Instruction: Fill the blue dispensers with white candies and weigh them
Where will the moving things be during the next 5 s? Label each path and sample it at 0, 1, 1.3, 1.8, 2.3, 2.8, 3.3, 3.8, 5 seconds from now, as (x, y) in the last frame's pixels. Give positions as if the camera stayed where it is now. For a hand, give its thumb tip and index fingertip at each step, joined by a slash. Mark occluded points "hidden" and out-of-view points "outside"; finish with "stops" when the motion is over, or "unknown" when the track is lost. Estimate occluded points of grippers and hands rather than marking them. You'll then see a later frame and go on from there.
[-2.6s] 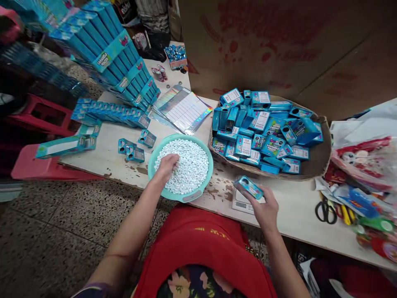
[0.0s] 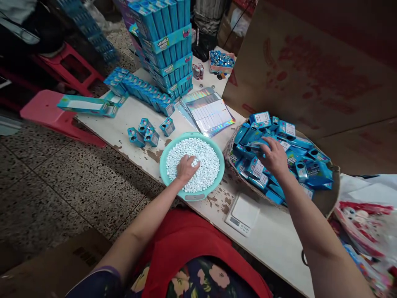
blue candy dispenser: (257, 148) (207, 171) (206, 170) (209, 165) (210, 163) (208, 162) (211, 163) (224, 177) (203, 164)
left hand: (198, 162)/(197, 159) (199, 142)/(201, 148) (203, 142)/(201, 147) (204, 140)/(203, 146) (204, 138)/(202, 148) (201, 135)/(202, 142) (198, 135)/(199, 143) (207, 161)/(203, 160) (194, 139)/(194, 147)
right hand: (258, 153)/(259, 149) (203, 173)/(208, 167) (205, 172)/(206, 165) (206, 167)/(209, 161) (205, 165)/(208, 159) (203, 162)/(208, 157) (207, 167)/(212, 160) (221, 179)/(227, 173) (199, 169)/(204, 162)

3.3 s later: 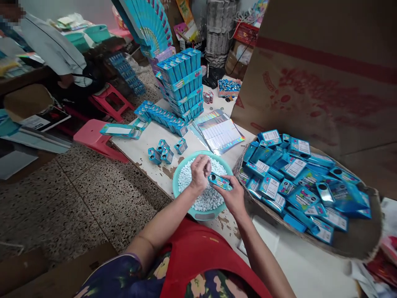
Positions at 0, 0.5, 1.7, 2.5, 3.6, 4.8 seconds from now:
blue candy dispenser: (220, 182) (234, 197) (213, 182) (214, 181) (216, 184) (277, 247)
left hand: (207, 156)/(208, 163) (217, 180)/(214, 178) (204, 160)/(203, 167) (205, 155)/(203, 162) (204, 157)/(202, 163) (207, 180)/(205, 174)
right hand: (216, 186)/(221, 179) (231, 198)/(237, 192) (208, 187)/(213, 181) (208, 183)/(213, 176) (213, 187)/(218, 180) (276, 250)/(284, 249)

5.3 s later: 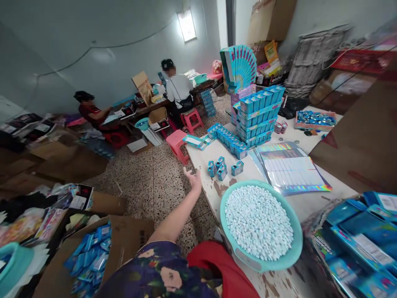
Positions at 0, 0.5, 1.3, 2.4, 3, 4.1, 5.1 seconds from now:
blue candy dispenser: outside outside outside outside outside (281, 240) outside
blue candy dispenser: hidden hidden (353, 210) outside (292, 283) stops
left hand: (204, 171)/(190, 167) (233, 191)/(234, 186) (259, 190)/(253, 170) (263, 214)/(261, 211) (263, 214)/(261, 210) (274, 219)/(281, 222) (257, 195)/(260, 197)

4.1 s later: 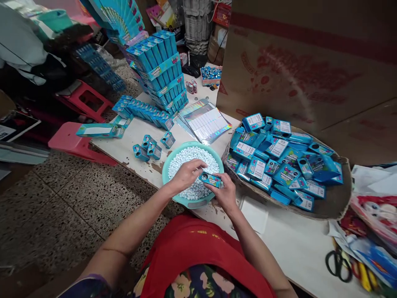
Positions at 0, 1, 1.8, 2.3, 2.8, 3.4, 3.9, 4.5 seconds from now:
blue candy dispenser: (211, 180) (262, 213) (262, 213) (265, 213) (220, 181) (208, 178) (144, 160) (152, 159)
left hand: (201, 169)/(206, 168) (189, 157)/(192, 157) (198, 165)/(199, 165) (197, 165)/(195, 164) (211, 166)/(213, 172) (198, 178)/(201, 177) (140, 167)/(137, 169) (185, 168)/(183, 163)
right hand: (208, 183)/(213, 176) (279, 232)/(287, 230) (275, 230)/(279, 228) (262, 215)/(270, 212) (217, 186)/(223, 179) (205, 183)/(210, 175) (233, 153)/(235, 146) (223, 197)/(223, 187)

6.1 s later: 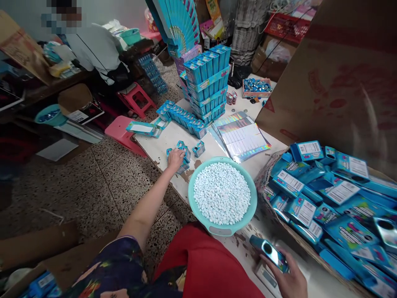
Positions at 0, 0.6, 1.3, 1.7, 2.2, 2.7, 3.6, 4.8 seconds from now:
blue candy dispenser: (269, 252) (257, 216) (236, 205) (238, 204) (240, 199) (240, 201) (253, 204) (239, 205)
left hand: (184, 153)/(186, 154) (231, 187)/(229, 187) (230, 177)/(228, 184) (235, 175)/(233, 183) (236, 173)/(234, 181) (240, 176)/(238, 183) (234, 173)/(238, 174) (232, 177)/(230, 181)
right hand: (264, 255)/(274, 249) (249, 215)/(257, 210) (229, 204)/(235, 199) (230, 203)/(237, 198) (229, 200)/(236, 195) (232, 199)/(238, 195) (243, 204)/(251, 198) (233, 205)/(237, 198)

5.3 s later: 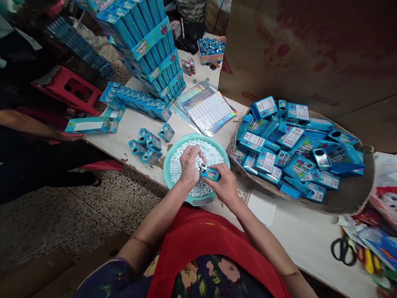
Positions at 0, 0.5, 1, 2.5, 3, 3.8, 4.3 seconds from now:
blue candy dispenser: (210, 173) (211, 173) (210, 175) (211, 178) (227, 190) (277, 218) (275, 220)
left hand: (200, 145)/(199, 153) (202, 147)/(202, 156) (201, 148)/(201, 155) (184, 151)/(187, 158) (209, 172)/(202, 165) (205, 167)/(204, 166) (206, 168)/(204, 169)
right hand: (205, 175)/(208, 167) (206, 175)/(209, 168) (205, 176)/(208, 169) (207, 181)/(212, 172) (225, 195)/(230, 184) (273, 218)/(279, 213) (275, 222)/(284, 214)

